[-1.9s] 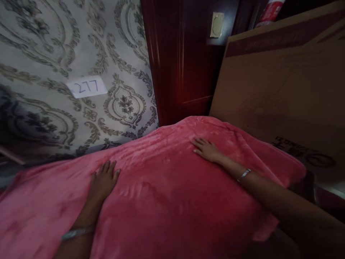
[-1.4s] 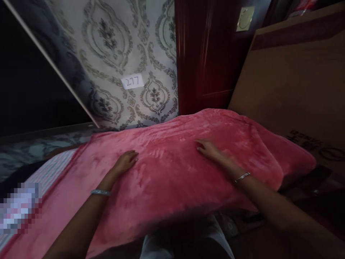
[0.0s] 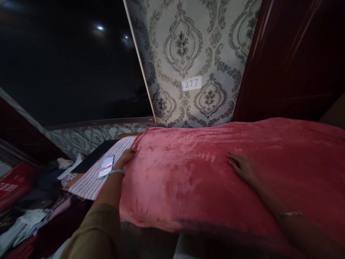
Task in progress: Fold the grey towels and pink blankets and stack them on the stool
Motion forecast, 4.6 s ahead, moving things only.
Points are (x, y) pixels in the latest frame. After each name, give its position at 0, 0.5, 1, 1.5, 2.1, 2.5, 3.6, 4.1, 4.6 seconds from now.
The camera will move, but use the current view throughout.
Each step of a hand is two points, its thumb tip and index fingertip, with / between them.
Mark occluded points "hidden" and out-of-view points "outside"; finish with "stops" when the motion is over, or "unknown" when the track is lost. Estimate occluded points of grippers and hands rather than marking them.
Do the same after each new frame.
pink fleece blanket: (221, 176) (224, 178) (228, 181) (229, 184) (224, 184) (234, 189) (215, 181) (221, 178) (217, 173)
right hand: (228, 160)/(225, 157) (229, 160)/(225, 156) (200, 162)/(199, 146) (185, 163)/(187, 149) (203, 153)/(198, 152) (203, 168)/(203, 165) (222, 134)/(232, 138) (235, 148)/(232, 137) (288, 166)/(286, 144)

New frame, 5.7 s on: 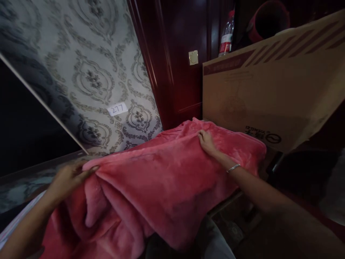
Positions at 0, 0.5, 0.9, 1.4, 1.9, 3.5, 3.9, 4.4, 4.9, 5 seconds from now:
pink fleece blanket: (151, 189) (122, 165) (145, 207) (156, 201) (161, 197) (144, 195) (145, 196) (138, 189) (129, 183) (134, 190)
left hand: (98, 166)/(95, 167) (44, 140)/(42, 142) (107, 157)/(109, 151) (144, 162)/(144, 162) (144, 161)/(143, 161) (107, 157)/(105, 159) (108, 159)/(106, 159) unknown
right hand: (198, 136)/(193, 136) (192, 98)/(189, 97) (153, 146)/(152, 147) (176, 155)/(173, 154) (220, 171)/(223, 171) (206, 140)/(203, 137) (209, 144)/(206, 141) (205, 114)/(210, 116) (193, 98)/(198, 98) (193, 102)/(198, 103)

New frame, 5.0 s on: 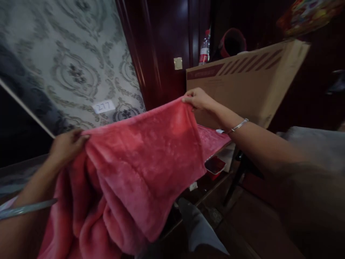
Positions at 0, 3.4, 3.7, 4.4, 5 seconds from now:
pink fleece blanket: (127, 180) (155, 174) (141, 166) (135, 166) (130, 157)
left hand: (87, 137)/(84, 136) (49, 184)/(50, 186) (39, 180)/(38, 183) (104, 169)/(104, 165) (146, 169)/(147, 159)

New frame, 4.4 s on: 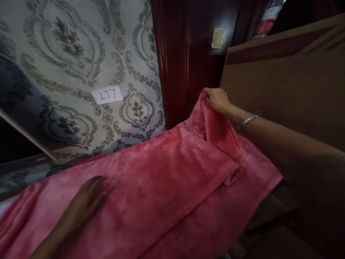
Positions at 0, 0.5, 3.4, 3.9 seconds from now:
pink fleece blanket: (146, 183) (142, 185) (142, 184) (155, 183)
left hand: (101, 189)/(103, 178) (161, 192)/(164, 176) (129, 223)/(135, 210) (129, 239)/(133, 242)
right hand: (204, 97)/(201, 98) (210, 91)/(210, 92) (225, 159)/(229, 157) (193, 179)/(194, 183)

